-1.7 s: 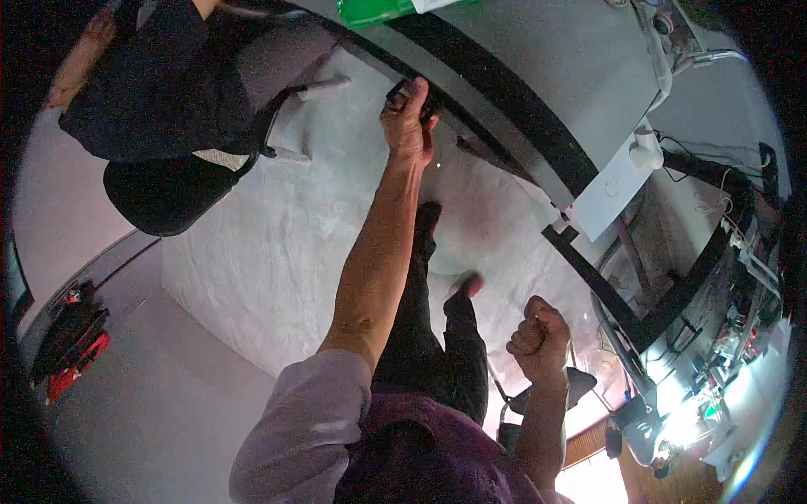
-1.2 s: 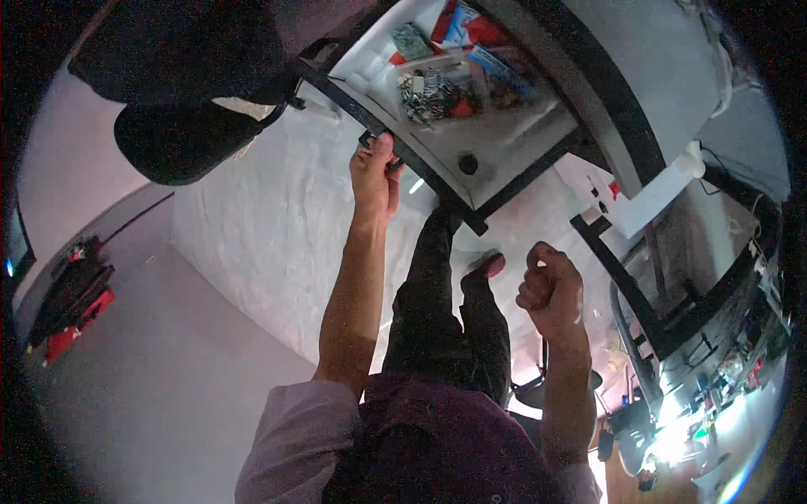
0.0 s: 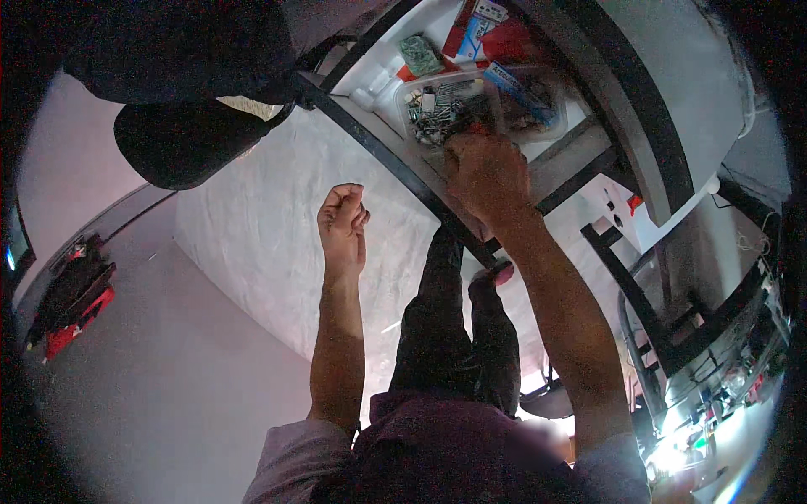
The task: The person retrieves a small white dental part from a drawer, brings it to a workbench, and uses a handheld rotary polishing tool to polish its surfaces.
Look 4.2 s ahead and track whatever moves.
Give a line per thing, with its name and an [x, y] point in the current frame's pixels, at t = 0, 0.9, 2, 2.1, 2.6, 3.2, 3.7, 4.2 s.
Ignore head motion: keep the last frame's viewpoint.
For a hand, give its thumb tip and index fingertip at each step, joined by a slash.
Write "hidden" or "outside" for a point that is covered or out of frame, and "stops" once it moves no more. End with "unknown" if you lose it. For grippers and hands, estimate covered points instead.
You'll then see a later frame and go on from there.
white polishing wheel on a metal shank: hidden hidden [416, 155] [419, 177] [464, 256] [491, 257] stops
left hand: [355, 191]/[359, 192] [422, 91]/[418, 79] [398, 167]/[394, 144] [401, 188]/[398, 166] [374, 114]/[384, 97] [393, 113]/[411, 101] [395, 108]/[409, 96] [400, 109]/[417, 101]
right hand: [451, 160]/[456, 158] [464, 155]/[469, 144] [435, 163]/[437, 162] [436, 184]/[440, 182] [490, 265]/[493, 257] [511, 270]/[512, 263] stops

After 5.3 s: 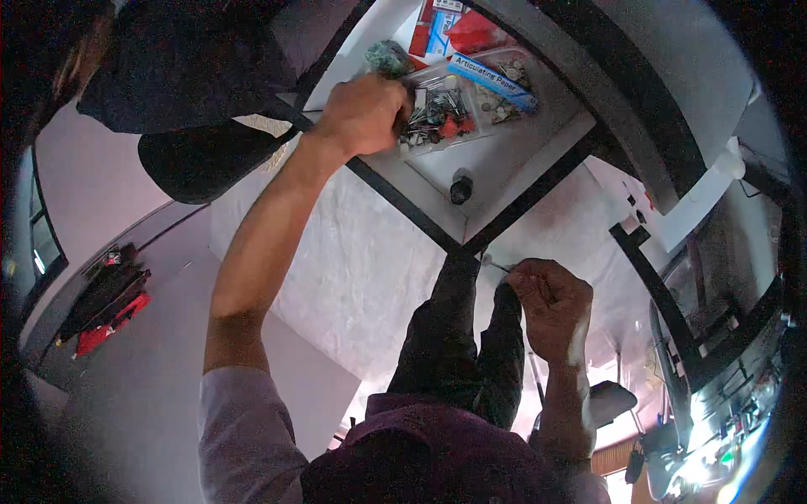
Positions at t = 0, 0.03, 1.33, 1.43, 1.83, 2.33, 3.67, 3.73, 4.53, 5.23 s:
white polishing wheel on a metal shank: [490, 261] [491, 261] [498, 263] [500, 262] [498, 261] [501, 263] hidden hidden hidden [691, 458]
left hand: [387, 126]/[401, 119] [387, 125]/[401, 119] [401, 143]/[419, 138] [407, 140]/[423, 132] [373, 130]/[377, 111] [371, 144]/[367, 130] [427, 226]/[429, 214] [421, 225]/[424, 209] [573, 430]/[577, 419] [684, 452]/[686, 448]
right hand: [514, 278]/[518, 271] [515, 278]/[518, 271] [520, 278]/[524, 273] [518, 278]/[521, 273] [517, 275]/[519, 270] [522, 277]/[525, 273] [528, 407]/[530, 401] [522, 428]/[524, 422] [603, 503]/[598, 501] [687, 448]/[688, 445]

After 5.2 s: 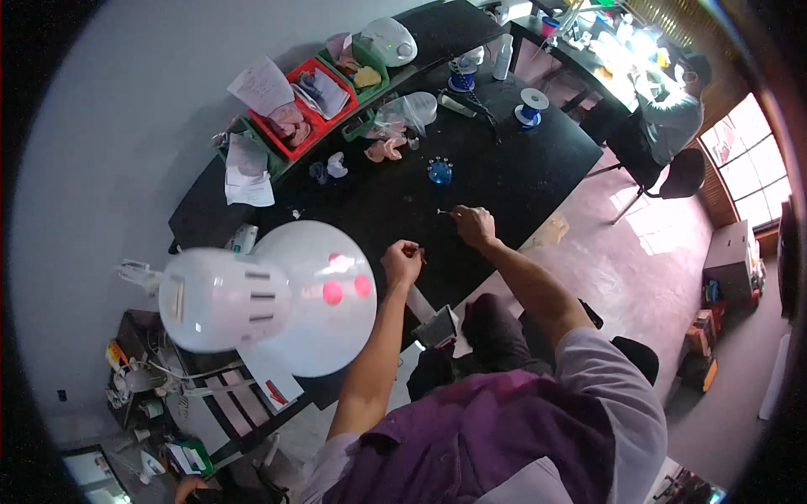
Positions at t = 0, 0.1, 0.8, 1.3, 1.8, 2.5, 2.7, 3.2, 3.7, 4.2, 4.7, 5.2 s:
thin metal bur with a small tip: hidden hidden hidden hidden hidden [444, 93] [444, 93] hidden hidden hidden [462, 151] [471, 187]
white swing-arm desk lamp: [280, 299] [280, 299] [280, 299] [276, 310] [270, 339] hidden hidden hidden hidden hidden [204, 331] [204, 331]
black rotary handpiece with coiled cord: [464, 101] [464, 101] [464, 101] [464, 101] [464, 101] [460, 101] [460, 101] [474, 119] [479, 152] [484, 191] [489, 170] [489, 187]
left hand: [423, 250]/[418, 249] [428, 244]/[421, 244] [309, 469]/[258, 467] [223, 271]/[158, 322] [221, 344]/[184, 395] [519, 316]/[515, 322] [509, 313]/[505, 319] [497, 312]/[491, 316] [517, 302]/[513, 299] [477, 187]/[463, 175] [496, 164]/[494, 167] [476, 182]/[471, 172]
right hand: [459, 214]/[459, 213] [458, 215]/[458, 213] [466, 217]/[465, 210] [469, 210]/[470, 209] [465, 208]/[453, 205] [471, 112]/[466, 99] [471, 109]/[466, 96] [483, 126]/[477, 111] [482, 146]/[482, 130] [473, 191]/[474, 179] [476, 177]/[472, 170] [483, 192]/[482, 186]

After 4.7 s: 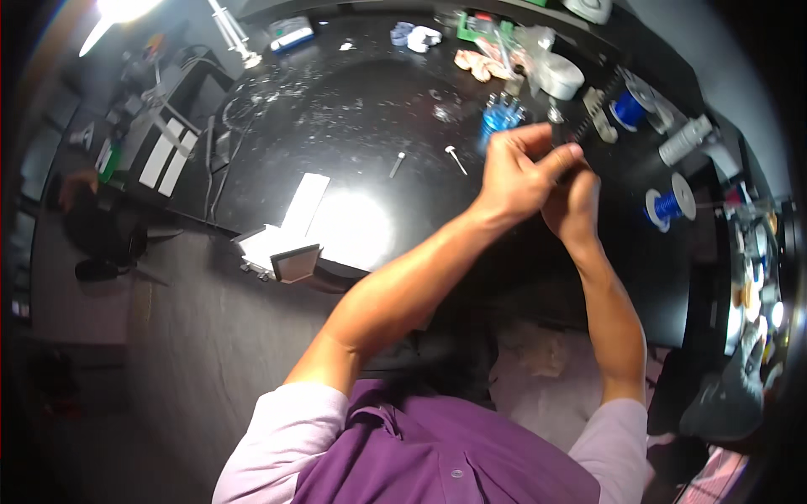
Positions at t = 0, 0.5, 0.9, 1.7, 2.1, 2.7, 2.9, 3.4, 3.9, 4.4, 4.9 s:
white polishing wheel on a metal shank: [455, 157] [455, 157] [455, 157] [468, 134] [485, 114] [486, 108] [506, 122] [514, 110] [550, 101] [592, 108] [612, 121]
thin metal bur with a small tip: [552, 103] [513, 123] hidden hidden [397, 133] stops
black rotary handpiece with coiled cord: [562, 145] [542, 172] [539, 164] [539, 167] [526, 171] [528, 167] [537, 167] [532, 151] [562, 145] [580, 149] [586, 156]
small white dental part: [497, 181] [497, 181] [497, 181] hidden hidden hidden hidden hidden hidden [526, 178] [534, 180]
left hand: [580, 151]/[574, 156] [527, 129]/[536, 120] [400, 130]/[389, 126] [464, 132]/[461, 134] [478, 109]/[479, 107] [487, 112]/[484, 110] [511, 135]/[504, 118] [541, 170]/[533, 146] [486, 183]/[494, 170] [520, 178]/[522, 172] [529, 182]/[531, 176]
right hand: [539, 158]/[544, 149] [528, 182]/[535, 176] [535, 180]/[545, 182] [525, 173]/[546, 183] [512, 176]/[537, 193] [515, 174]/[537, 191] [520, 179]/[537, 188] [523, 168]/[535, 168] [542, 154]/[550, 168] [534, 177]/[554, 188] [542, 179]/[561, 188]

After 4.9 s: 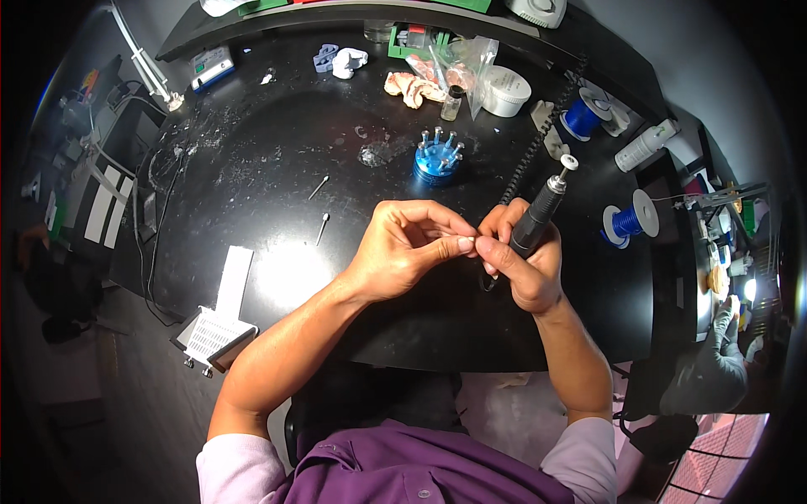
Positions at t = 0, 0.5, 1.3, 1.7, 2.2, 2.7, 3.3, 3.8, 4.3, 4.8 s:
white polishing wheel on a metal shank: [569, 163] [558, 184] [486, 225] [459, 237] [456, 231] [484, 229] [431, 300] [405, 338] stops
black rotary handpiece with coiled cord: [536, 218] [531, 231] [512, 236] [503, 245] [499, 239] [517, 240] [463, 293] [431, 323] stops
small white dental part: [474, 239] [464, 240] [448, 223] [455, 234] [452, 228] [459, 229] [409, 306] [378, 334] [382, 339] [384, 341]
left hand: [467, 244]/[470, 235] [465, 243]/[470, 234] [441, 230]/[448, 219] [445, 235]/[450, 237] [445, 230]/[454, 226] [451, 230]/[458, 221] [405, 310]/[408, 303] [372, 335]/[353, 306] [376, 339]/[357, 307] [380, 342]/[365, 309]
right hand: [483, 242]/[506, 246] [474, 243]/[502, 248] [486, 239]/[503, 233] [449, 254]/[512, 249] [446, 248]/[510, 246] [463, 240]/[514, 242] [418, 301]/[473, 291] [388, 349]/[451, 316] [390, 339]/[447, 316] [393, 340]/[446, 315]

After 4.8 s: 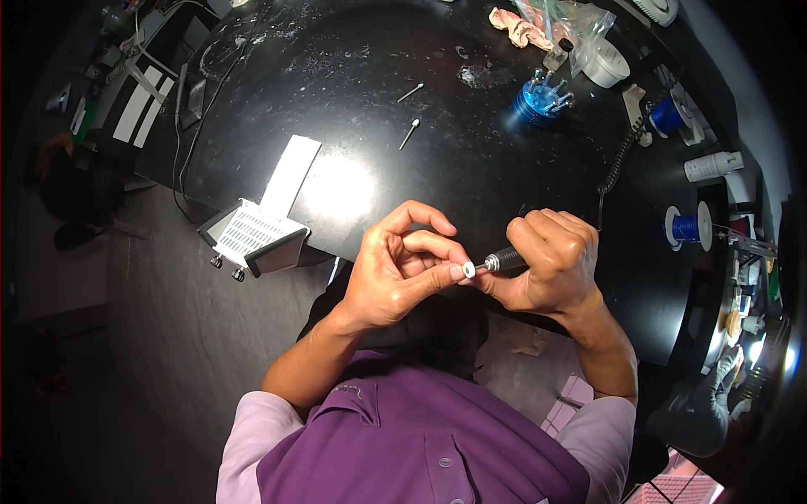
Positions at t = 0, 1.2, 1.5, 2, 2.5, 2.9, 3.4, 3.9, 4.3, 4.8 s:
white polishing wheel on a metal shank: [470, 270] [489, 265] [491, 267] [479, 271] [471, 272] [479, 268] [472, 271] [474, 272] [473, 278] [489, 277]
black rotary handpiece with coiled cord: [509, 260] [525, 254] [525, 259] [517, 260] [512, 262] [519, 259] [513, 261] [512, 261] [512, 265] [526, 263]
left hand: [457, 268]/[447, 228] [448, 267]/[453, 255] [465, 269]/[469, 260] [464, 271]/[467, 265] stops
right hand: [468, 270]/[530, 256] [473, 267]/[537, 250] [474, 266]/[534, 253] [465, 277]/[539, 256] [464, 281]/[539, 255] [467, 275]/[543, 255] [466, 275]/[537, 255] [471, 275]/[537, 256] [474, 279]/[540, 259] [477, 274]/[547, 256]

